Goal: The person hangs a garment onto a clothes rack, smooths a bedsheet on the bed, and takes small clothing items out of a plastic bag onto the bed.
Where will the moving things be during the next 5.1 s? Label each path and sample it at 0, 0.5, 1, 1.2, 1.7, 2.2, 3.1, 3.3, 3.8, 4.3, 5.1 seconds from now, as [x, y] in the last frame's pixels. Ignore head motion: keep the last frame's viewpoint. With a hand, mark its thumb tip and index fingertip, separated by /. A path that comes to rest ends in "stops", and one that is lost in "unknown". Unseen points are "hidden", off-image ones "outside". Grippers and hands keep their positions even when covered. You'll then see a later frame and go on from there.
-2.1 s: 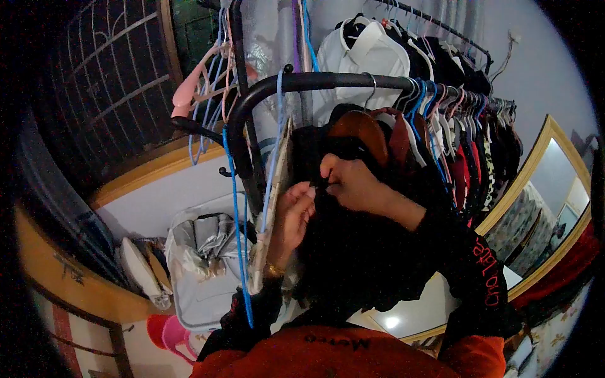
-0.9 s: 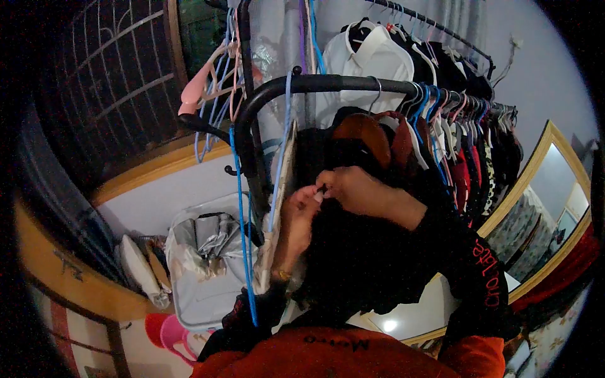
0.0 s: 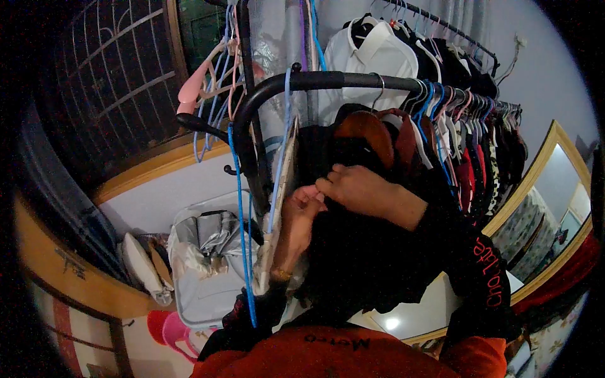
black coat on wooden hanger: [346, 233] [346, 233] [346, 236] [346, 237] [352, 244] [353, 246] [353, 244] [348, 245] [349, 246] [342, 249] [368, 240]
left hand: [321, 193]/[319, 192] [322, 193]/[318, 187] [326, 191]/[319, 187] [321, 191]/[316, 187] [324, 203]/[321, 194] [321, 200]/[320, 193] [331, 197]/[330, 195] [324, 200]/[323, 195] [321, 196]/[319, 194] [327, 198]/[328, 199] [349, 190]/[343, 189]
right hand: [330, 195]/[330, 188] [338, 190]/[330, 183] [339, 189]/[333, 179] [348, 193]/[341, 183] [335, 197]/[337, 191] [331, 196]/[335, 190] [340, 188]/[343, 186] [340, 193]/[345, 189] [340, 186]/[340, 160] [341, 196]/[329, 181] [398, 209]/[411, 176]

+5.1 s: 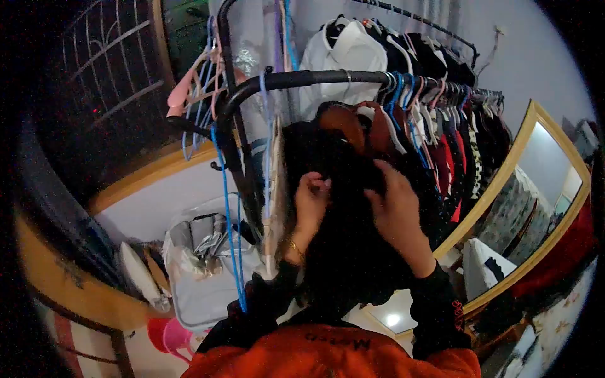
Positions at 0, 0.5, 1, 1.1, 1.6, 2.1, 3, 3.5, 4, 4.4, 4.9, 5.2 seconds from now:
left hand: [329, 182]/[324, 181] [331, 179]/[327, 166] [308, 179]/[305, 173] [307, 157]/[293, 146] [327, 197]/[319, 182] [309, 290]/[307, 281] [297, 345]/[297, 340] outside outside unknown
right hand: [373, 192]/[381, 159] [366, 196]/[375, 151] [358, 182]/[346, 157] [349, 175]/[344, 154] [364, 219]/[378, 177] [345, 306]/[341, 295] [355, 283]/[353, 273] [398, 339]/[395, 338] outside outside outside outside

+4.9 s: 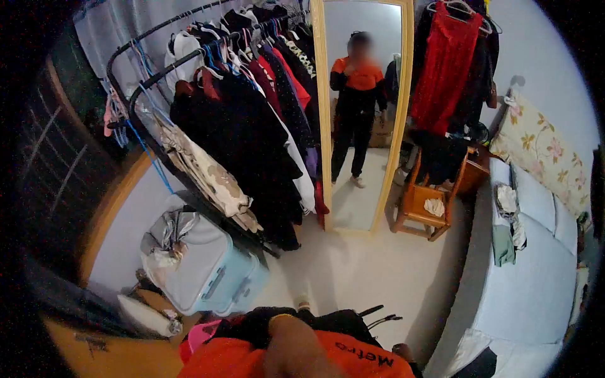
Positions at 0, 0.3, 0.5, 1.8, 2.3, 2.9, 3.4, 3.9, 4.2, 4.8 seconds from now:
left hand: outside outside [417, 324]/[439, 313] [192, 105]/[188, 107] [216, 106]/[208, 105] [370, 144]/[367, 129] [466, 246]/[474, 240] [499, 229]/[502, 227] [504, 230]/[507, 228] [510, 222]/[509, 222]
right hand: [387, 357]/[390, 353] [391, 351]/[393, 350] [390, 344]/[392, 343] [394, 314]/[395, 314] [378, 313]/[377, 318] [399, 332]/[398, 336] [426, 354]/[422, 356] [453, 319]/[450, 323] [471, 321]/[468, 323] [518, 278]/[516, 280]

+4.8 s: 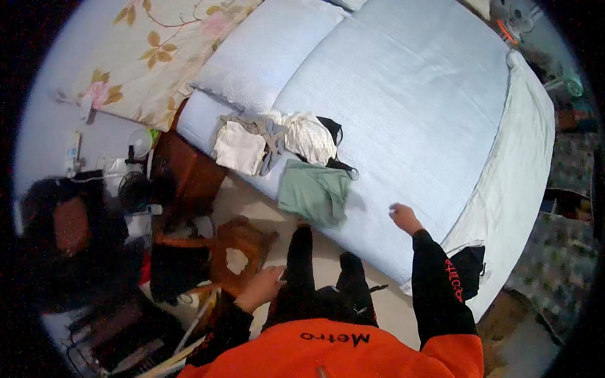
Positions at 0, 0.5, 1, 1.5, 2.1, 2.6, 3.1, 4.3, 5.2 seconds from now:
white patterned camisole: [309, 137] [301, 139] [387, 142] [391, 146] stops
folded green top: [314, 192] [314, 192] [314, 192] [311, 192] [316, 203] [368, 214] [383, 211] [383, 211] [366, 212]
black bra top: [330, 130] [330, 130] [330, 130] [330, 130] [330, 130] [330, 130] [330, 130] [381, 261] [407, 270]
left hand: [283, 281]/[283, 267] [235, 250]/[236, 239] [275, 202]/[270, 190] [290, 202]/[280, 193] [291, 200]/[293, 196] [344, 202]/[347, 195] [317, 177]/[307, 174] [359, 224]/[357, 223] [360, 218]/[355, 208]
right hand: [389, 212]/[390, 209] [310, 145]/[318, 134] [376, 168]/[387, 157] [324, 200]/[329, 199] [338, 214]/[338, 212] [386, 234]/[387, 228] [392, 258]/[397, 253] [397, 267]/[396, 256] [429, 278]/[425, 270]

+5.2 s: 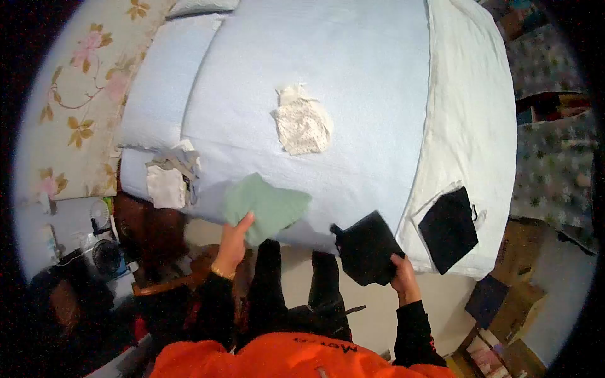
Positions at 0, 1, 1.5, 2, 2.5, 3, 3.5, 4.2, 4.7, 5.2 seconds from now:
white patterned camisole: [302, 123] [331, 143] [356, 256] [370, 354] outside [481, 361] [550, 299] [560, 246] [567, 165] [490, 108]
folded green top: [263, 207] [222, 244] [268, 262] [341, 308] [434, 358] [503, 334] hidden hidden [572, 180] [502, 122]
black bra top: [369, 249] [321, 180] [370, 240] [402, 343] outside [490, 358] [529, 289] [536, 240] [552, 166] [479, 117]
left hand: [254, 217]/[253, 206] [215, 256]/[214, 250] [257, 270]/[256, 252] [337, 321]/[337, 300] [442, 363]/[441, 345] [510, 336]/[508, 325] [539, 291]/[538, 289] [550, 252]/[549, 249] [570, 177]/[569, 175] [509, 150]/[505, 143]
right hand: [390, 253]/[384, 244] [343, 186]/[345, 186] [395, 266]/[392, 261] [386, 365]/[383, 359] outside [485, 367]/[484, 363] [535, 317]/[541, 313] [558, 262]/[560, 256] [575, 192]/[580, 176] [562, 130]/[558, 118]

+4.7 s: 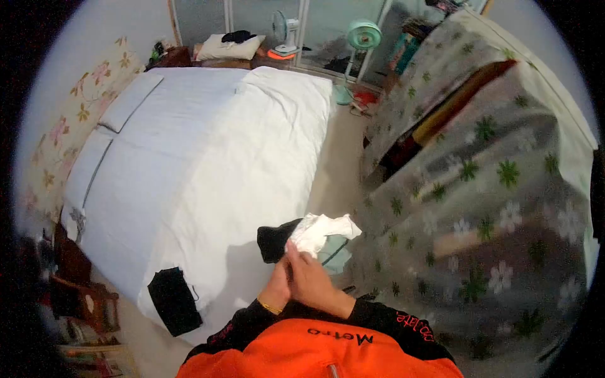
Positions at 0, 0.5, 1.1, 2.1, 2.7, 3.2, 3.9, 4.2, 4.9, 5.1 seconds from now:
white patterned camisole: [320, 232] [228, 194] stops
folded green top: [335, 253] [247, 205] stops
black bra top: [275, 240] [208, 205] [210, 198] stops
white bedsheet: [248, 180] [248, 180] [248, 180] [290, 98] [276, 102] [272, 109] [272, 101] [275, 116] [275, 131] [272, 130]
left hand: [291, 249]/[303, 247] [234, 233]/[231, 227] [299, 156]/[298, 157] [338, 98]/[336, 103] [332, 99]/[332, 106] [335, 93]/[338, 96] [330, 86]/[333, 90] [333, 89]/[335, 93] [329, 92]/[331, 97] [330, 93]/[332, 97]
right hand: [294, 275]/[293, 242] [361, 176]/[348, 163] [343, 103]/[336, 102] [344, 91]/[344, 93] [316, 78]/[317, 80] [264, 73]/[263, 76] [260, 66]/[259, 66] [262, 77]/[261, 76] [318, 95]/[319, 99] [312, 90]/[313, 94]

